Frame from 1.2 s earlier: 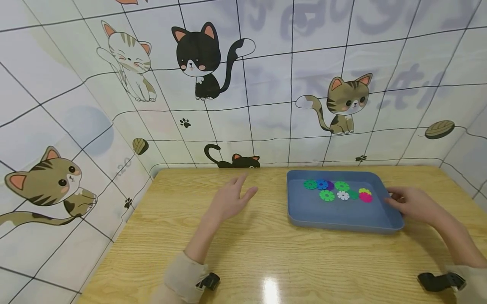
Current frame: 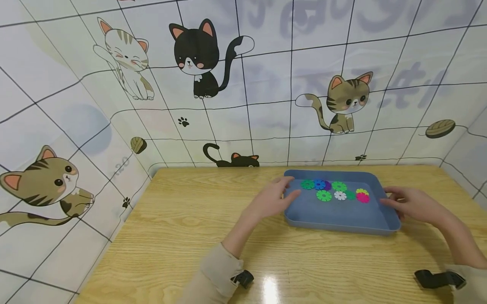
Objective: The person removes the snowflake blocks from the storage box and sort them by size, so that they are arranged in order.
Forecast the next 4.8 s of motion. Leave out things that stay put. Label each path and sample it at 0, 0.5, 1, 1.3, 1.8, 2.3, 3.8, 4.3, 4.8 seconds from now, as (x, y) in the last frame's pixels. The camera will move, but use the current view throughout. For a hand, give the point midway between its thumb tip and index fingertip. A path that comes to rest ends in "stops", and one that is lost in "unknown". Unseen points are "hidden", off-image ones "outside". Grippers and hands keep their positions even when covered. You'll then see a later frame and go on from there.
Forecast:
light green snowflake block: (324, 195) (324, 195) (324, 195) (324, 196) (322, 198) (322, 202) (276, 179) (267, 182) (268, 184)
left hand: (301, 185) (318, 190) (326, 194) (328, 195) (327, 197) (327, 199) (280, 176) (269, 182) (270, 183)

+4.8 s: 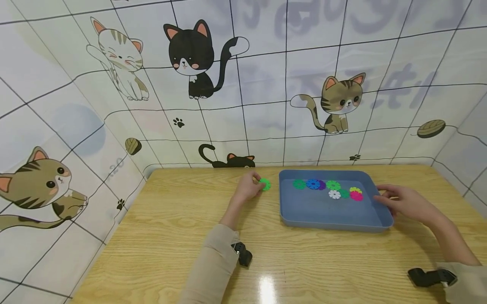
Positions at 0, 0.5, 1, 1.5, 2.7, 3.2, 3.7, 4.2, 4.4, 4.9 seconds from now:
dark green snowflake block: (299, 184) (299, 184) (299, 184) (299, 184) (299, 184) (302, 184) (309, 193) (310, 190) (310, 188) (302, 182)
left hand: (266, 183) (267, 183) (268, 180) (279, 175) (311, 183) (308, 183) (313, 192) (315, 192) (315, 188) (305, 180)

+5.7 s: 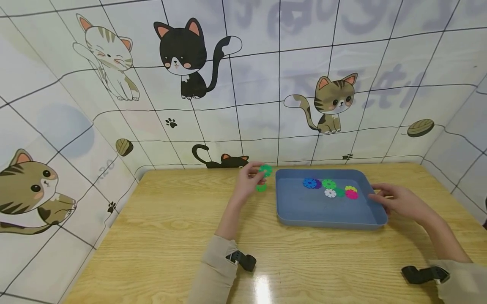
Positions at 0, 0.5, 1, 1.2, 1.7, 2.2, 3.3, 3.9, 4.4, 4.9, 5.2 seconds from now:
dark green snowflake block: (265, 171) (253, 178) (246, 183) (247, 185) stops
left hand: (268, 169) (253, 177) (247, 181) (248, 183) (249, 184) (250, 181) (285, 178) (304, 187) (310, 187) (314, 187) (315, 187)

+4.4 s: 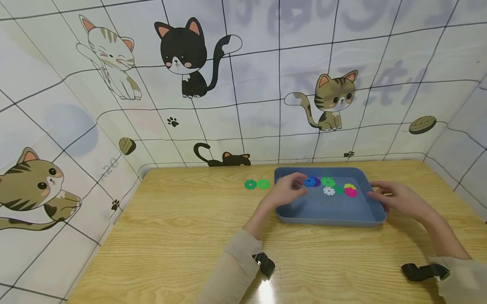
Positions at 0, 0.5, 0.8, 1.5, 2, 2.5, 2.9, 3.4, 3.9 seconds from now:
blue snowflake block: (310, 182) (310, 182) (310, 183) (310, 189) (309, 189) (307, 183) (296, 177) (268, 174) (242, 178)
left hand: (311, 185) (315, 184) (315, 185) (312, 188) (310, 186) (308, 181) (295, 176) (269, 172) (243, 177)

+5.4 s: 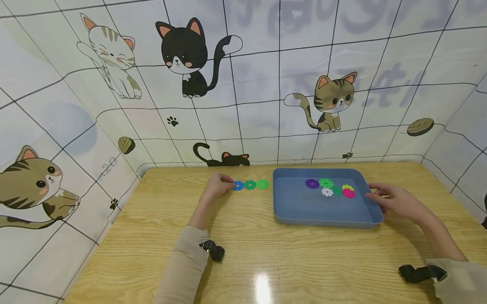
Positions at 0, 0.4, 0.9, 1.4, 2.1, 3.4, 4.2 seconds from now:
left hand: (237, 184) (238, 182) (255, 178) (281, 179) (311, 185) (317, 187) (317, 194)

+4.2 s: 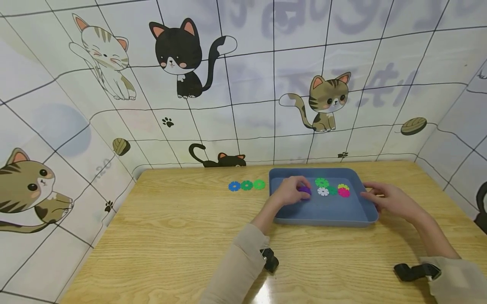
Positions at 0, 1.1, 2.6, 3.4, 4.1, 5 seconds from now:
purple snowflake block: (304, 191) (274, 177) (220, 181) (221, 184) (222, 186) hidden
left hand: (313, 193) (280, 176) (223, 180) (222, 183) (222, 185) (246, 174)

